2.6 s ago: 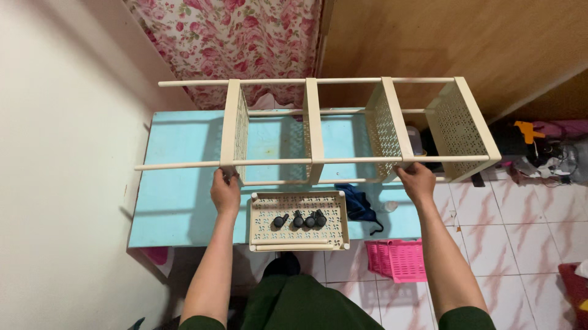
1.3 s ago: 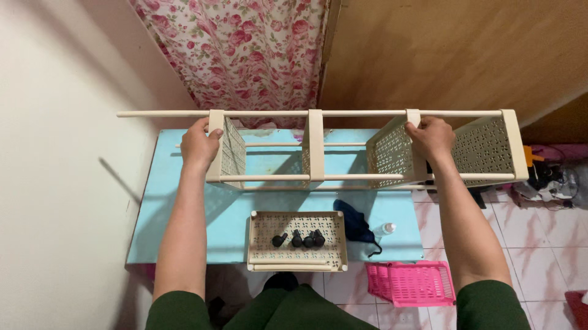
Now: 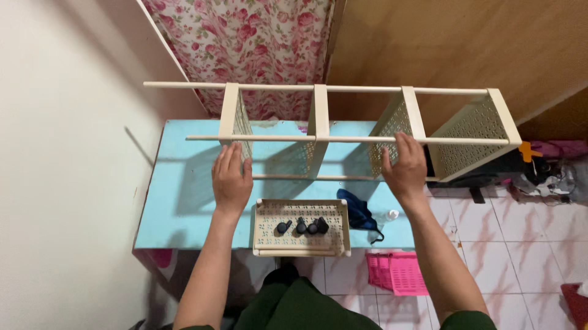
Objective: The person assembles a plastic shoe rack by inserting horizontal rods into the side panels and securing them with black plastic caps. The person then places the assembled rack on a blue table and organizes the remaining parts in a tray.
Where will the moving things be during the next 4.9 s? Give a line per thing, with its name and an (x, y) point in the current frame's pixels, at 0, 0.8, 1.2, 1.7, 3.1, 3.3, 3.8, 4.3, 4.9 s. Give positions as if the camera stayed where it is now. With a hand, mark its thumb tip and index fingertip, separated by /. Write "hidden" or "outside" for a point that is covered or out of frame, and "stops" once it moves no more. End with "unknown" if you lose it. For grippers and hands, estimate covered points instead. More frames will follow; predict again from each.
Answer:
beige plastic rod: (299, 252) (299, 251) (299, 251) (303, 242) (147, 165) (149, 149) (157, 142) (162, 139) (157, 138)
left hand: (249, 159)/(239, 144) (270, 244)/(266, 241) (269, 244)/(269, 240) (274, 246)/(278, 239) (194, 160)/(193, 155) (195, 146)/(196, 139) (201, 144)/(206, 138) (209, 145)/(211, 138) (192, 142)/(196, 135)
right hand: (385, 147)/(398, 132) (331, 244)/(334, 243) (325, 245)/(327, 241) (330, 243)/(329, 239) (235, 146)/(229, 137) (229, 124)/(221, 111) stops

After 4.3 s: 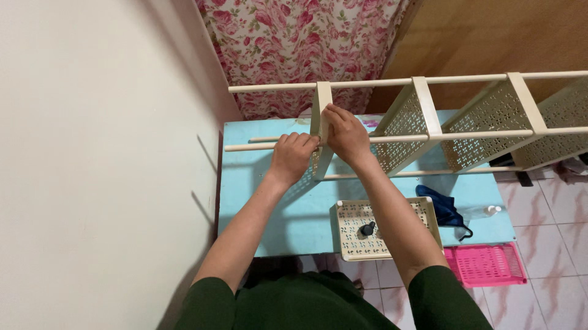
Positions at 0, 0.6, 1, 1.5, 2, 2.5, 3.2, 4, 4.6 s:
beige plastic rod: (273, 146) (272, 145) (267, 148) (291, 147) (316, 144) (315, 143) (264, 155) (265, 146) (269, 147)
left hand: (313, 147)/(315, 140) (299, 145)/(304, 139) (288, 148)/(292, 140) (303, 150)/(297, 146) (332, 147)/(326, 142) (329, 146)/(322, 141) (252, 148)/(256, 141) (294, 142)/(296, 140) (300, 143)/(301, 141)
right hand: (332, 121)/(326, 111) (331, 121)/(325, 111) (332, 122)/(326, 111) (347, 139)/(346, 132) (345, 143)/(344, 140) (344, 143)/(342, 134) (306, 173)/(306, 163) (324, 153)/(325, 140) (325, 147)/(326, 139)

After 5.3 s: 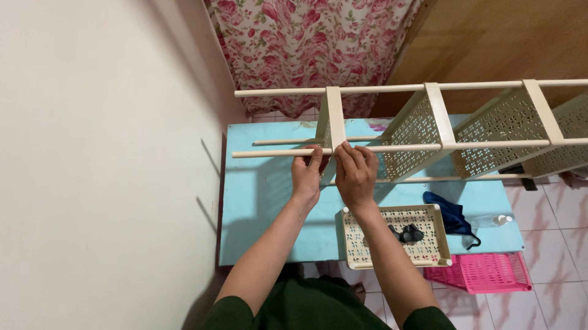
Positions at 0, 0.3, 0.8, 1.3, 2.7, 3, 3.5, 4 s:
beige plastic rod: (394, 263) (394, 263) (394, 263) (394, 263) (392, 262) (395, 259) (399, 248) (344, 241)
left hand: (318, 149)/(318, 147) (321, 153)/(318, 147) (344, 211)/(325, 190) (362, 263)/(344, 241) (360, 268)/(360, 259) (372, 269)/(365, 260) (389, 258)/(391, 247) (369, 249)/(376, 234)
right hand: (337, 154)/(339, 147) (341, 159)/(342, 148) (384, 198)/(387, 184) (440, 253)/(442, 238) (427, 257)/(427, 252) (432, 253)/(434, 249) (441, 241)/(439, 237) (390, 232)/(388, 228)

